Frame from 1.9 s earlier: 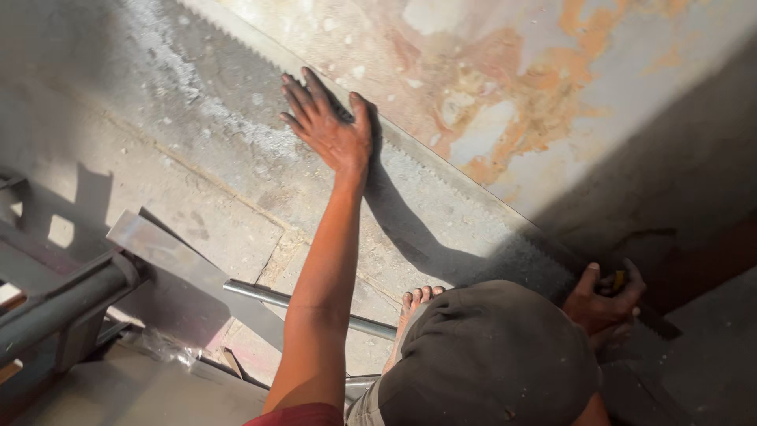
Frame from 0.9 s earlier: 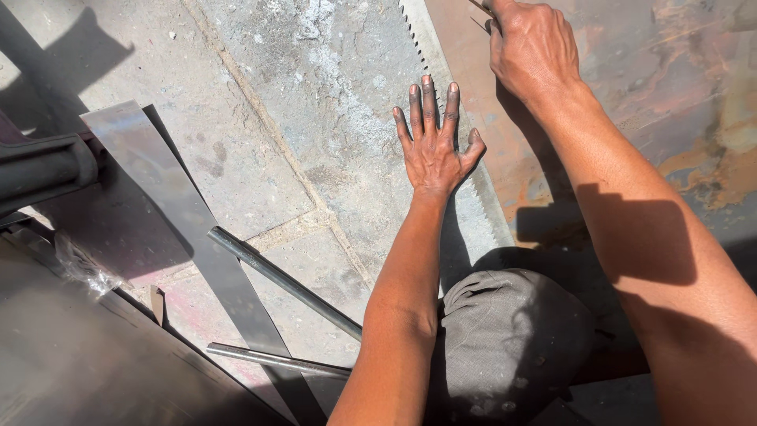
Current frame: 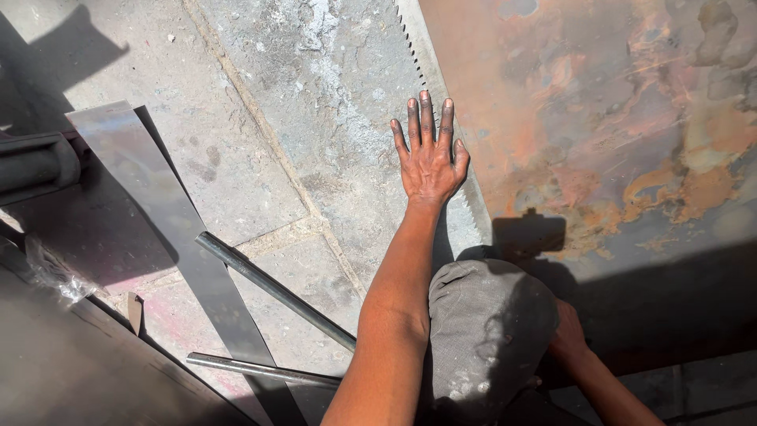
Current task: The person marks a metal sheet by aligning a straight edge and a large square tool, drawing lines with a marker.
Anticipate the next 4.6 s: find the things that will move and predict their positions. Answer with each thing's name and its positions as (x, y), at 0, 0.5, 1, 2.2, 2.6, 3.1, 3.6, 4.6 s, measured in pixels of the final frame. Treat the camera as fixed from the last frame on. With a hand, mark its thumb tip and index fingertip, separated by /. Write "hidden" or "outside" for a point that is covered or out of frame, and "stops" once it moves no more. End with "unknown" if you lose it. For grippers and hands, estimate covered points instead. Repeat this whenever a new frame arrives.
long toothed saw blade: (440, 106) (442, 112) (458, 168) (549, 260) outside outside outside outside
left hand: (457, 145)/(448, 100) (461, 147)/(452, 105) (459, 138)/(448, 100) (531, 229)/(528, 217) outside outside outside outside
right hand: (524, 297)/(519, 282) (465, 100)/(459, 84) outside/(574, 418) (573, 412)/(583, 406) (543, 399)/(539, 387) (546, 394)/(529, 384) unknown

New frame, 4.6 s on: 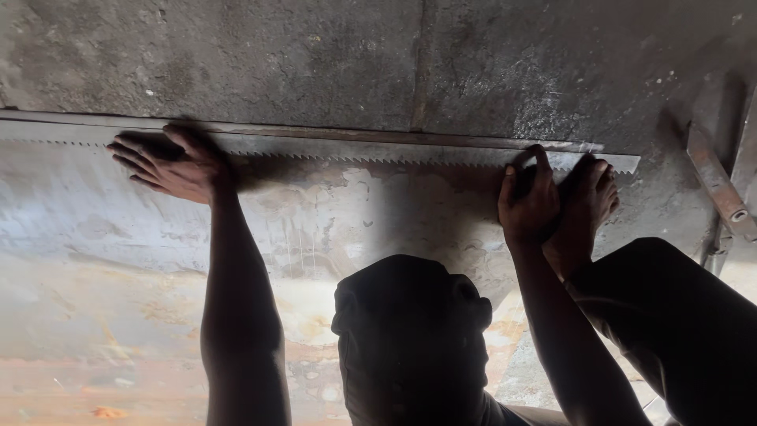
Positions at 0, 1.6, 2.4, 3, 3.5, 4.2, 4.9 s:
long toothed saw blade: (272, 144) (208, 155) (265, 148) (209, 148) (216, 144) (214, 150) (260, 137)
small yellow marking blade: hidden hidden (525, 165) (345, 115) (225, 135) (323, 123) (690, 184)
left hand: (167, 125)/(114, 137) (159, 135)/(99, 144) (165, 129)/(113, 139) (156, 141)/(107, 144) (163, 140)/(116, 139) (157, 145)/(109, 144) (170, 125)/(125, 134)
right hand: (507, 167)/(537, 145) (511, 174)/(538, 155) (508, 168)/(537, 147) (364, 126)/(360, 114) (256, 135)/(252, 128) (354, 132)/(336, 114) (665, 187)/(646, 162)

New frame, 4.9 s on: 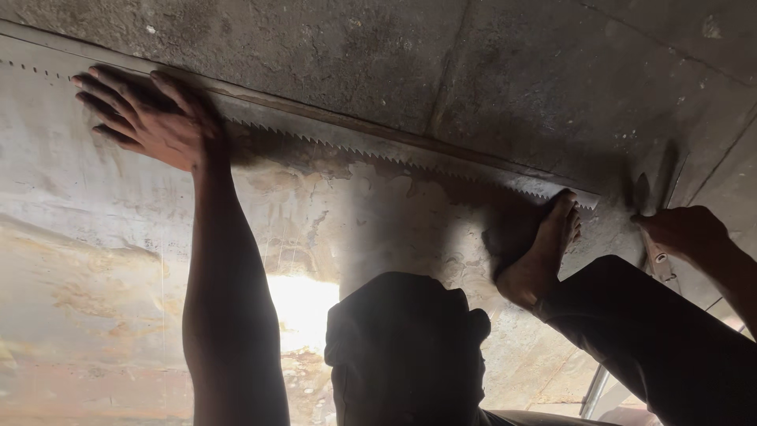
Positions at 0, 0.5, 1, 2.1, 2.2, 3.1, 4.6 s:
long toothed saw blade: (254, 115) (265, 211) (275, 334) outside outside outside outside
small yellow marking blade: (636, 218) (472, 198) hidden outside outside outside outside
left hand: (156, 79)/(95, 78) (239, 225)/(199, 204) (254, 377)/(242, 374) outside outside outside outside
right hand: (617, 218)/(603, 196) (472, 212)/(474, 184) (390, 161)/(382, 146) outside outside outside outside

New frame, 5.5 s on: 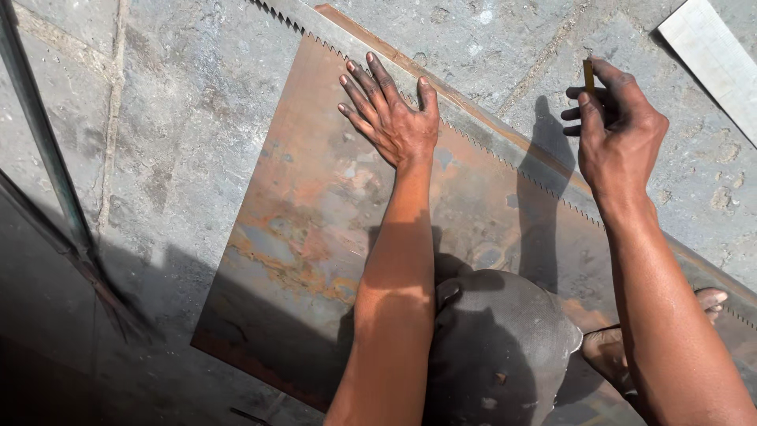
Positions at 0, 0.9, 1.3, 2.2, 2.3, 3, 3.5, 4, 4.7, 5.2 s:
long toothed saw blade: (497, 144) (488, 139) (453, 109) (443, 112) (439, 109) (451, 120) (446, 118) (459, 121) outside outside
large metal L-shaped square: (721, 65) (721, 65) (721, 65) (721, 65) (721, 65) (721, 65) (721, 65) (721, 65) (721, 65) (579, 30)
small yellow marking blade: (589, 77) (532, 69) (426, 36) (617, 200) (572, 170) (665, 232) (672, 232) (672, 239) outside hidden
left hand: (421, 81)/(367, 55) (418, 80)/(364, 54) (408, 81)/(360, 56) (414, 77)/(367, 48) (413, 76)/(370, 47) (409, 76)/(365, 51) (406, 74)/(364, 50) (408, 73)/(364, 50) (621, 212)/(609, 166) (652, 312)/(666, 243)
right hand: (588, 97)/(590, 70) (543, 87)/(540, 72) (444, 53)/(435, 28) (653, 215)/(623, 191) (617, 184)/(588, 167) (682, 247)/(678, 229) (696, 252)/(676, 229) (678, 264)/(679, 252) outside unknown

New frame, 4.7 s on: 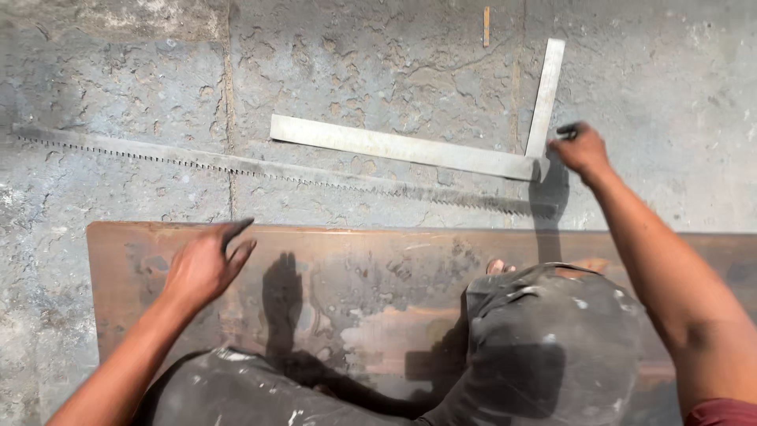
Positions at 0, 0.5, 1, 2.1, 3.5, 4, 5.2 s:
large metal L-shaped square: (408, 148) (271, 177) (69, 221) (139, 315) (142, 312) (161, 339) (175, 365)
small yellow marking blade: (565, 135) hidden hidden (109, 207) hidden (85, 231) (188, 167)
left hand: (249, 248)/(242, 226) (298, 295)/(265, 252) (26, 322)/outside (110, 326)/(94, 341) (116, 325)/(100, 340) (111, 344)/(116, 358) (156, 363)/(141, 386)

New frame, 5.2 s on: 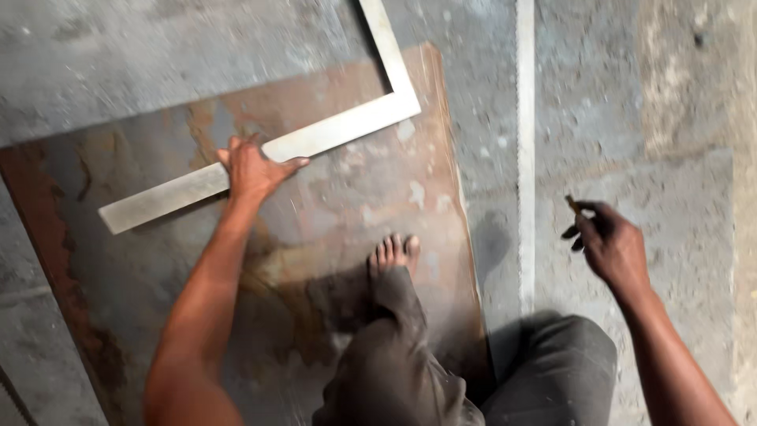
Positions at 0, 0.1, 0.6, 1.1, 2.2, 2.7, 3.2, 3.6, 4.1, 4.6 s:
large metal L-shaped square: (278, 153) (270, 196) (354, 304) (367, 300) (365, 297) stops
small yellow marking blade: (574, 207) (590, 233) (523, 318) (530, 333) stops
small yellow marking blade: hidden hidden (680, 411) (680, 411) (638, 373) (478, 337) (471, 333) (470, 333) (464, 327) hidden
left hand: (306, 167)/(269, 150) (296, 215)/(259, 189) (360, 324)/(335, 299) (370, 316)/(352, 289) stops
right hand: (574, 213)/(573, 198) (589, 238)/(590, 223) (524, 320)/(520, 309) (576, 333)/(589, 323) (623, 369)/(641, 355) (483, 318)/(475, 309) (487, 315)/(483, 305) (473, 308)/(472, 300) (473, 306)/(469, 300) (477, 341)/(475, 335)

